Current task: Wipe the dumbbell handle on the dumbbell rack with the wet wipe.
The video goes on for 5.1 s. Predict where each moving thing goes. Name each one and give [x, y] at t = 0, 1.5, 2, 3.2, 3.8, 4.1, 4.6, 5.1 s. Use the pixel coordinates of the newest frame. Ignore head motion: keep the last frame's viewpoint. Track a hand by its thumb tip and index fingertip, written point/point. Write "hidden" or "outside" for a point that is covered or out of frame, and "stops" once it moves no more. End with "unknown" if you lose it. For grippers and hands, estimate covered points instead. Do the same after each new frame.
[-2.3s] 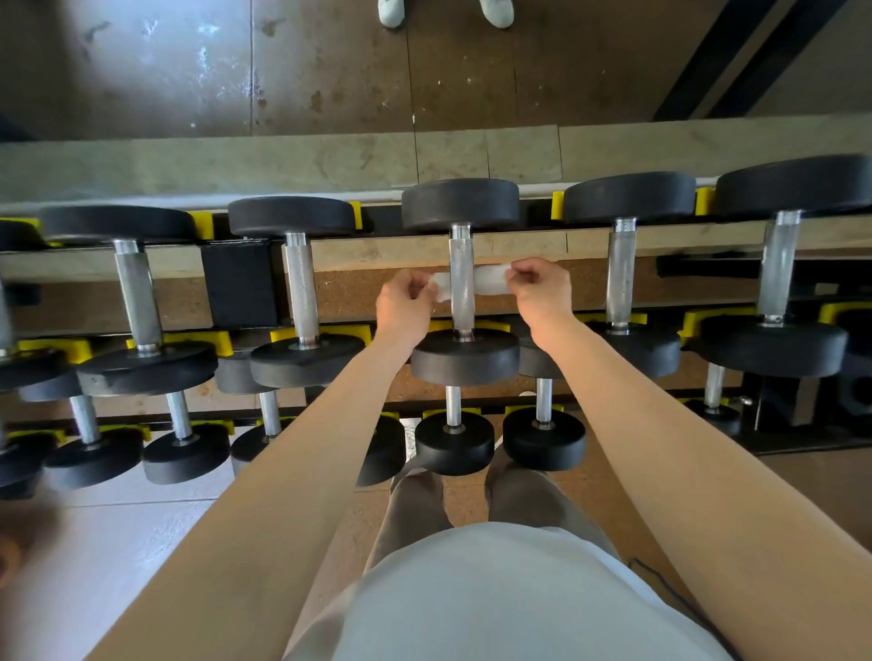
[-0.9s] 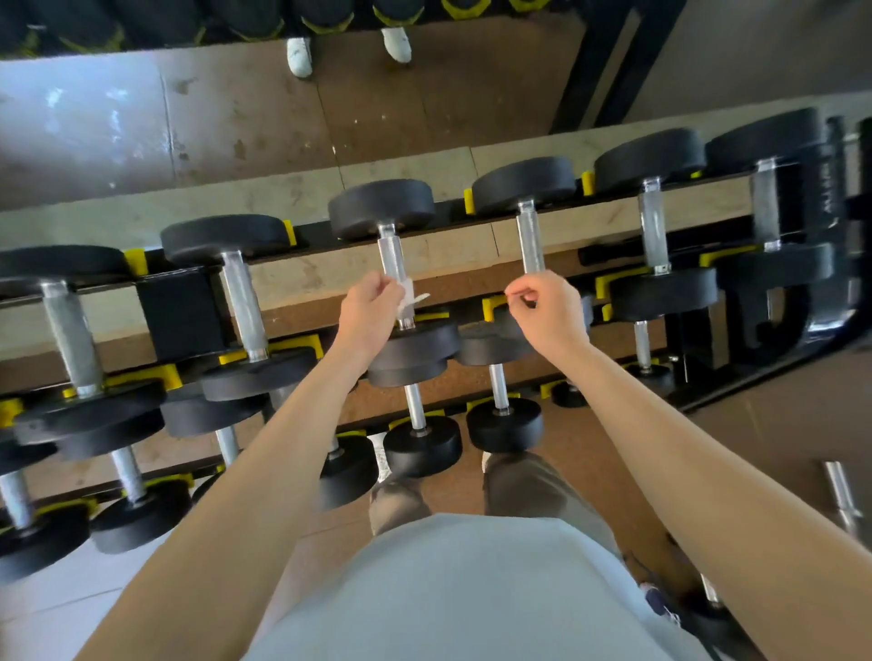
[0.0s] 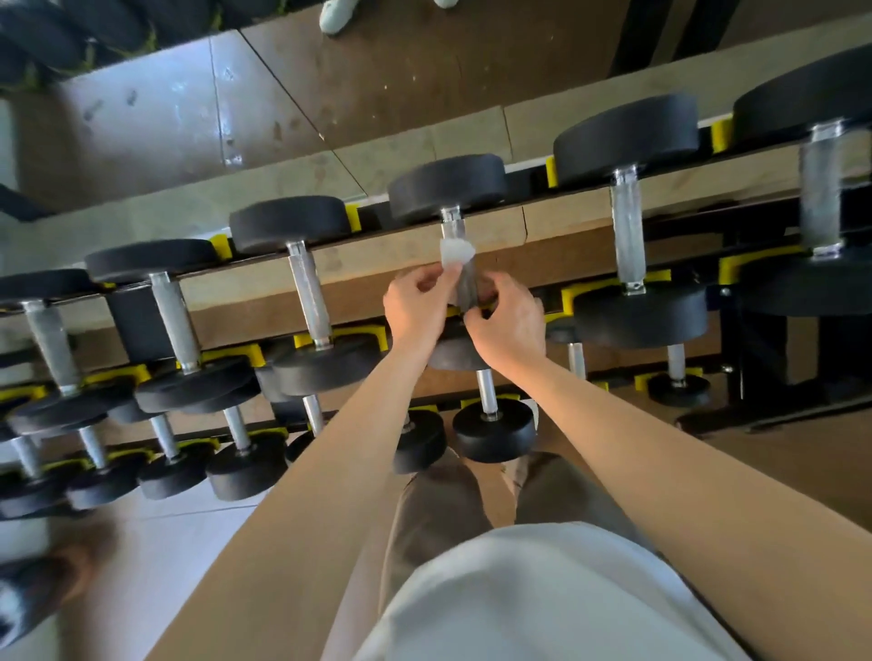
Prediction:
white wet wipe: [456, 252] [476, 265] [486, 269] [460, 251] [452, 229] [463, 226] stops
left hand: [452, 262]/[446, 267] [450, 309]/[448, 275] [455, 314]/[453, 282] [442, 271]/[438, 267] [427, 239]/[426, 228] [439, 239]/[434, 224] stops
right hand: [471, 305]/[483, 274] [477, 269]/[480, 269] [483, 281]/[482, 276] [479, 256]/[478, 234] [469, 230]/[469, 209] [480, 236]/[478, 222] [495, 234]/[493, 214] [485, 228]/[486, 224]

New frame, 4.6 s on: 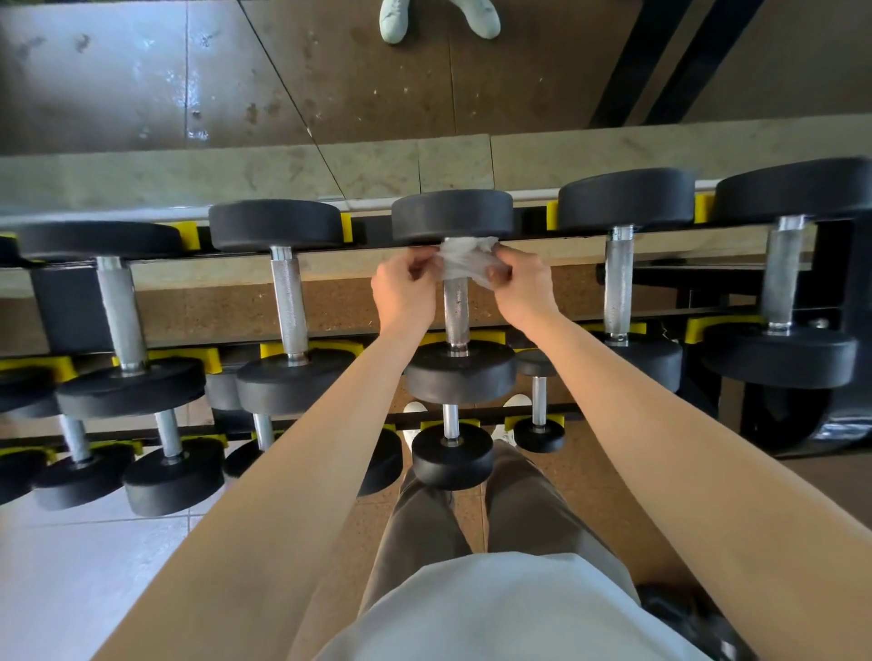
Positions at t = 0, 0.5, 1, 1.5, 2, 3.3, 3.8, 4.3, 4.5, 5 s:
white wet wipe: [467, 259] [464, 256] [464, 267] [456, 276] [455, 290] [450, 342] [460, 321] [493, 266] [438, 268] [467, 268]
left hand: [432, 261]/[435, 251] [431, 263]/[434, 254] [428, 274]/[428, 271] [435, 277]/[435, 283] [424, 293]/[423, 295] [423, 340]/[413, 341] [423, 310]/[421, 315] [410, 258]/[416, 261] [426, 251]/[430, 263] [427, 260]/[430, 257]
right hand: [493, 269]/[491, 247] [484, 262]/[485, 257] [496, 269]/[500, 266] [470, 252]/[477, 263] [482, 285]/[488, 281] [477, 346]/[473, 337] [492, 314]/[489, 311] [502, 252]/[502, 242] [470, 249]/[461, 244] [484, 251]/[489, 245]

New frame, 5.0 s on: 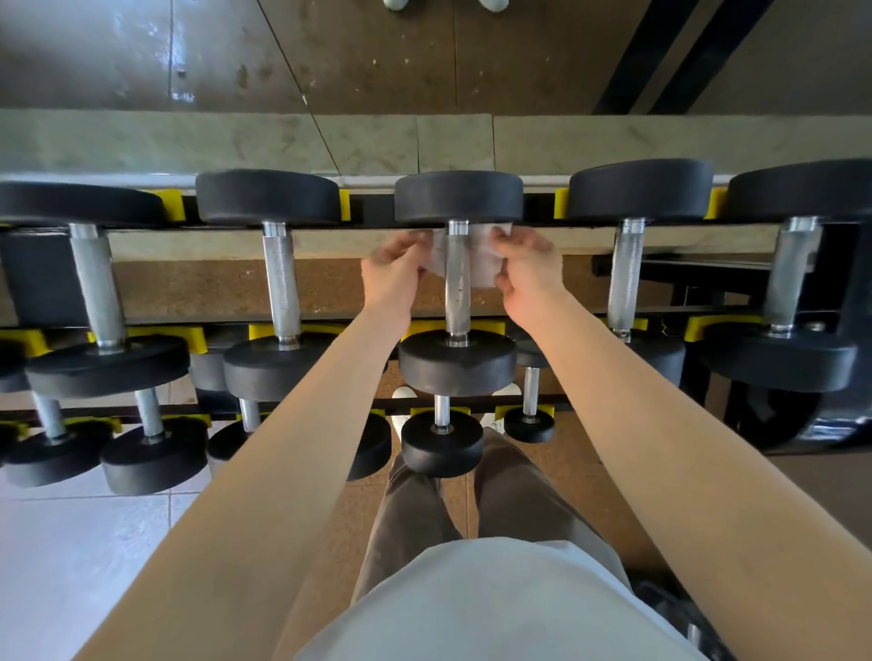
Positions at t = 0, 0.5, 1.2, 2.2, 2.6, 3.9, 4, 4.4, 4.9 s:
white wet wipe: [471, 255] [472, 263] [447, 291] [449, 333] [504, 340] [630, 295] [628, 314] [654, 265] [652, 313]
left hand: [430, 244]/[433, 241] [426, 257]/[432, 257] [411, 276]/[419, 274] [429, 325]/[434, 328] [499, 327]/[501, 333] [621, 307]/[620, 304] [620, 323]/[616, 320] [613, 285]/[619, 277] [653, 323]/[644, 293]
right hand: [490, 237]/[495, 231] [503, 248]/[498, 242] [483, 280]/[476, 275] [476, 326]/[472, 326] [527, 354]/[513, 321] [640, 328]/[640, 302] [639, 328]/[650, 292] [673, 255]/[670, 246] [649, 321]/[655, 318]

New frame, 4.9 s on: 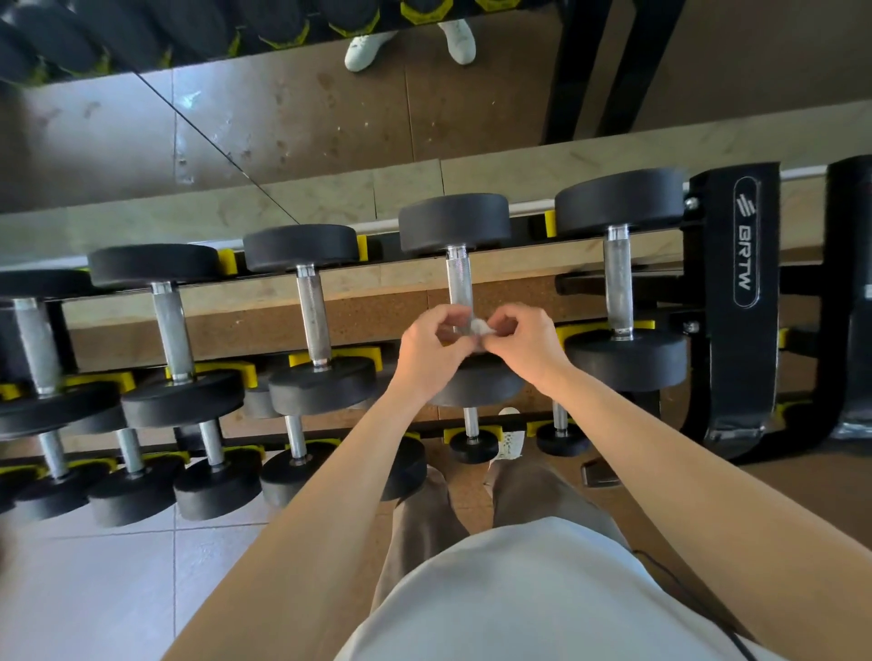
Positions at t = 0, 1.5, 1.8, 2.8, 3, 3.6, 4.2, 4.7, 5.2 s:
white wet wipe: [478, 328] [468, 258] [466, 264] [457, 346] [461, 344] [443, 318] [437, 271] [474, 263] [439, 266]
left hand: [475, 337]/[468, 311] [440, 254]/[439, 258] [439, 265]/[440, 273] [426, 345]/[424, 345] [432, 343]/[428, 342] [397, 300]/[400, 300] [418, 267]/[416, 271] [446, 258]/[446, 261] [426, 261]/[428, 266]
right hand: [478, 336]/[485, 333] [488, 256]/[495, 263] [487, 252]/[494, 262] [473, 345]/[483, 346] [476, 344]/[487, 345] [485, 319]/[491, 314] [473, 288]/[470, 263] [487, 249]/[485, 261] [477, 267]/[474, 255]

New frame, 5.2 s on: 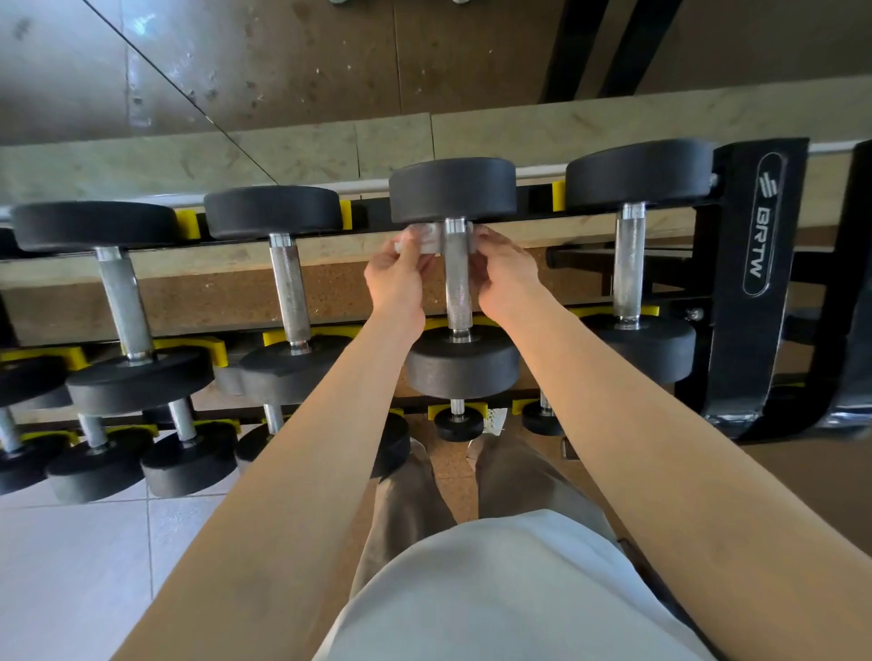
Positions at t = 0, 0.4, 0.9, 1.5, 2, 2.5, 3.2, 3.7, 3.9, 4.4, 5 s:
white wet wipe: [433, 240] [426, 260] [426, 286] [444, 321] [492, 323] [612, 353] [632, 243] [656, 270] [673, 231] [657, 253] [652, 262]
left hand: [420, 233]/[422, 240] [407, 258]/[408, 255] [399, 289]/[396, 278] [434, 325]/[433, 316] [485, 319]/[496, 314] [616, 358]/[614, 347] [638, 247]/[631, 245] [666, 264]/[646, 261] [618, 263]/[618, 256] [619, 277]/[622, 259] [664, 274]/[654, 251]
right hand: [476, 243]/[473, 229] [468, 259]/[463, 242] [476, 296]/[472, 275] [491, 322]/[489, 318] [509, 335]/[496, 320] [596, 369]/[611, 335] [633, 326]/[651, 282] [646, 281]/[653, 255] [690, 239]/[687, 223] [665, 259]/[657, 263] [658, 277]/[662, 260]

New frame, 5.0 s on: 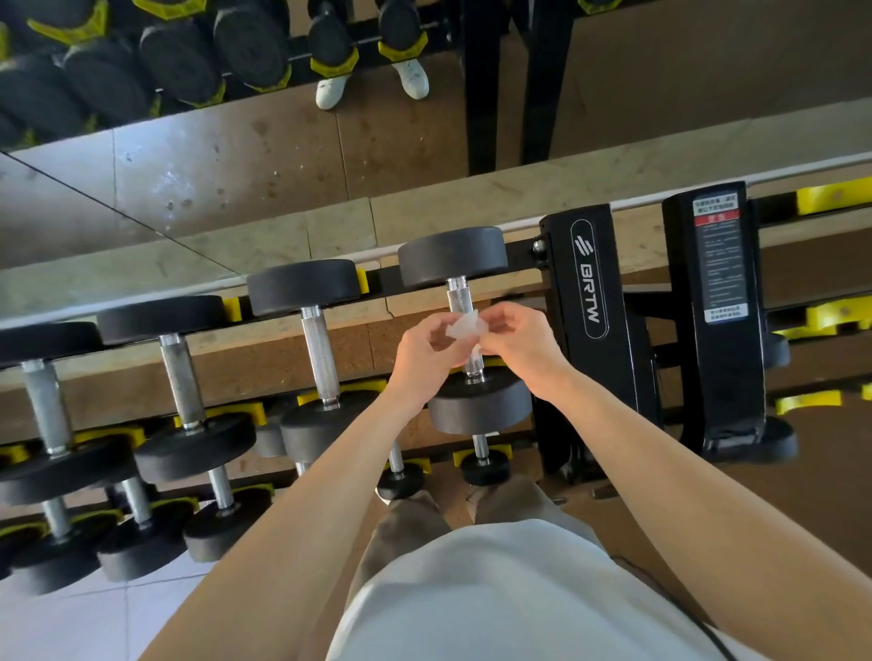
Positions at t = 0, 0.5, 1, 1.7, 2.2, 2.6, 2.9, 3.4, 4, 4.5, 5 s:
white wet wipe: [466, 326] [460, 301] [454, 293] [453, 300] [448, 302] [465, 313] [490, 330] [487, 362] [462, 361] [405, 313] [448, 299]
left hand: [473, 336]/[467, 317] [468, 309]/[457, 297] [428, 297]/[421, 299] [416, 300]/[407, 297] [416, 303]/[410, 298] [429, 322]/[426, 316] [451, 348]/[450, 340] [446, 376]/[453, 370] [419, 357]/[410, 366] [394, 305]/[397, 307] [433, 293]/[444, 296]
right hand: [474, 338]/[477, 323] [463, 305]/[470, 292] [474, 293]/[483, 294] [466, 295]/[469, 283] [474, 290]/[482, 288] [491, 306]/[494, 304] [520, 316]/[522, 313] [521, 358]/[523, 350] [486, 357]/[493, 347] [499, 315]/[494, 312] [472, 297]/[470, 298]

